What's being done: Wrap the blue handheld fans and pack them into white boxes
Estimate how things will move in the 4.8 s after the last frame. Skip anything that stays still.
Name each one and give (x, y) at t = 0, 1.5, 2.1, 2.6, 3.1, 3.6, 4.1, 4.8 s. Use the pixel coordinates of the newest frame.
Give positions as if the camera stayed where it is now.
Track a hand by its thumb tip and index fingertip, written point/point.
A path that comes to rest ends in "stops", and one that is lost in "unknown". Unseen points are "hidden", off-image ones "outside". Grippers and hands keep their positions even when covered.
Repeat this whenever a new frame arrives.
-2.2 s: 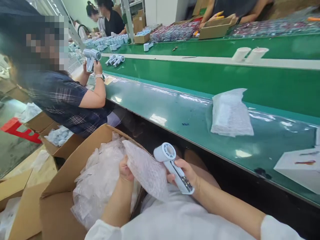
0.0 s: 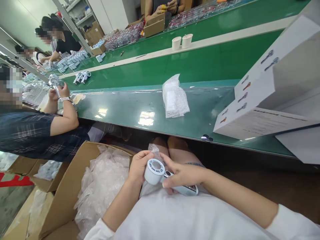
light blue handheld fan: (167, 177) (168, 168) (171, 172) (175, 177) (169, 166) (137, 144) (160, 101) (159, 102)
bubble wrap bag: (154, 152) (156, 148) (162, 153) (160, 163) (167, 166) (138, 141) (160, 101) (159, 102)
left hand: (153, 154)/(152, 155) (150, 163)/(153, 163) (158, 171)/(160, 171) (164, 170)/(168, 170) (155, 164)/(157, 164) (139, 142)/(133, 128) (163, 105)/(158, 99) (127, 168)/(126, 162)
right hand: (164, 184)/(157, 153) (158, 162)/(165, 154) (165, 160)/(169, 159) (168, 163)/(173, 165) unknown

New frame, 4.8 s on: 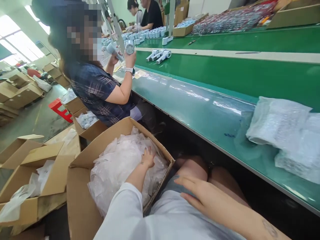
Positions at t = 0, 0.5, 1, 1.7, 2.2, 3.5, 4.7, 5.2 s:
bubble wrap bag: hidden (157, 156) (193, 148) (177, 122) (172, 125) (225, 181) (257, 103) (246, 112)
light blue handheld fan: hidden hidden (227, 90) (230, 122) (232, 152) (251, 220) (258, 103) (246, 112)
light blue handheld fan: hidden hidden (204, 91) (204, 91) (204, 91) (204, 91) (194, 99) (181, 127)
left hand: (153, 162)/(155, 155) (153, 164)/(161, 162) (175, 146)/(174, 143) (180, 126)/(169, 131) (205, 137)/(202, 138) (227, 199)/(214, 196) (198, 105)/(198, 112) (131, 136)/(132, 138)
right hand: (184, 194)/(174, 183) (169, 161)/(165, 158) (234, 161)/(224, 160) unknown

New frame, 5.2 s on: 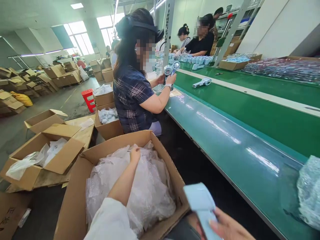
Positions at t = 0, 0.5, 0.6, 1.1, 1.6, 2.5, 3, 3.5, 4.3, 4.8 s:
light blue handheld fan: (219, 170) (188, 202) (179, 201) outside outside outside outside outside outside outside
bubble wrap bag: hidden (149, 152) (158, 160) (183, 190) (231, 233) outside outside outside outside outside
left hand: (147, 149)/(147, 151) (152, 160)/(153, 161) (160, 170)/(161, 169) (178, 188)/(180, 184) (223, 216)/(214, 216) outside/(243, 235) outside outside outside outside

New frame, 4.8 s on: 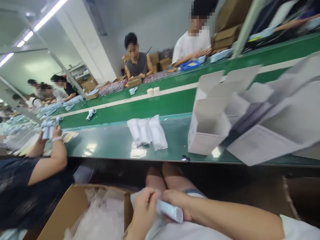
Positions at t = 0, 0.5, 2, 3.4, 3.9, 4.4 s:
bubble-wrapped blue fan: (158, 133) (158, 133) (158, 133) (154, 112) (189, 108) (198, 117)
light blue handheld fan: (165, 209) (173, 185) hidden hidden hidden hidden
bubble wrap bag: (150, 202) (173, 185) hidden hidden hidden hidden
white product box: (207, 130) (207, 130) (200, 135) (172, 82) stops
white product box: (210, 103) (210, 103) (210, 103) (196, 128) (189, 136) (188, 136)
left hand: (154, 192)/(155, 198) (177, 195)/(163, 157) (187, 134)/(192, 135) (147, 111)/(140, 101) (172, 102)/(172, 98) (178, 113)/(193, 111)
right hand: (158, 200)/(161, 203) (182, 170)/(177, 171) (243, 130)/(232, 113) (195, 133)/(198, 121) (188, 135)/(194, 122) (187, 135)/(191, 117)

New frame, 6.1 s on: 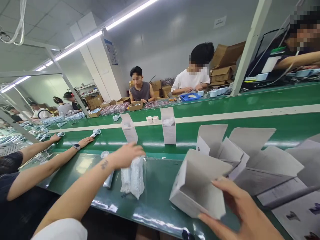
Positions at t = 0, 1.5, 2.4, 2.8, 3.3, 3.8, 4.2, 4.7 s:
light blue handheld fan: (137, 177) (156, 172) (170, 186) hidden hidden hidden hidden hidden
bubble wrap bag: (137, 177) (158, 172) (170, 186) hidden hidden hidden hidden hidden
bubble wrap bag: (126, 179) (126, 179) (126, 179) (126, 179) (126, 179) (128, 173) (116, 172) (171, 194)
light blue handheld fan: (126, 179) (126, 179) (126, 179) (126, 179) (126, 179) (128, 173) (116, 172) (171, 194)
white product box: (198, 187) (177, 212) (184, 209) (141, 170) (111, 131) stops
white product box: (213, 148) (213, 148) (213, 148) (213, 148) (206, 160) (198, 175) (163, 180) (161, 194)
left hand: (133, 159)/(144, 157) (137, 173)/(143, 169) (172, 201)/(165, 197) (131, 168)/(132, 171) (110, 135)/(111, 134) (128, 180)/(138, 185) (88, 161)/(82, 154) (149, 181)/(168, 178)
right hand: (202, 207)/(205, 177) (180, 206)/(174, 168) (184, 204)/(173, 164) (233, 165)/(226, 170) unknown

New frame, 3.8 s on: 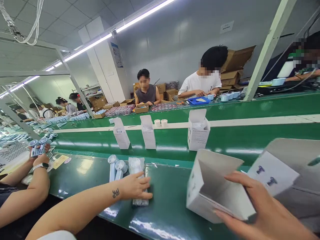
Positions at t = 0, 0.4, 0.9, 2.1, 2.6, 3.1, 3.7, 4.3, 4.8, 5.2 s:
bubble wrap bag: (138, 180) (138, 186) (209, 219) hidden hidden hidden hidden hidden hidden hidden
light blue handheld fan: (138, 180) (138, 186) (209, 219) hidden hidden hidden hidden hidden hidden hidden
white product box: (218, 187) (183, 199) (185, 221) (101, 136) (103, 135) (103, 138) stops
light blue handheld fan: (112, 167) (112, 167) (112, 167) (112, 167) (112, 167) (110, 168) outside outside outside outside
left hand: (138, 189)/(150, 194) (109, 172)/(100, 162) (179, 198)/(202, 196) (100, 139)/(100, 139) (100, 138)/(100, 131) (116, 178)/(110, 168) outside outside outside outside
right hand: (216, 204)/(217, 174) (191, 225)/(182, 178) (191, 226)/(180, 186) unknown

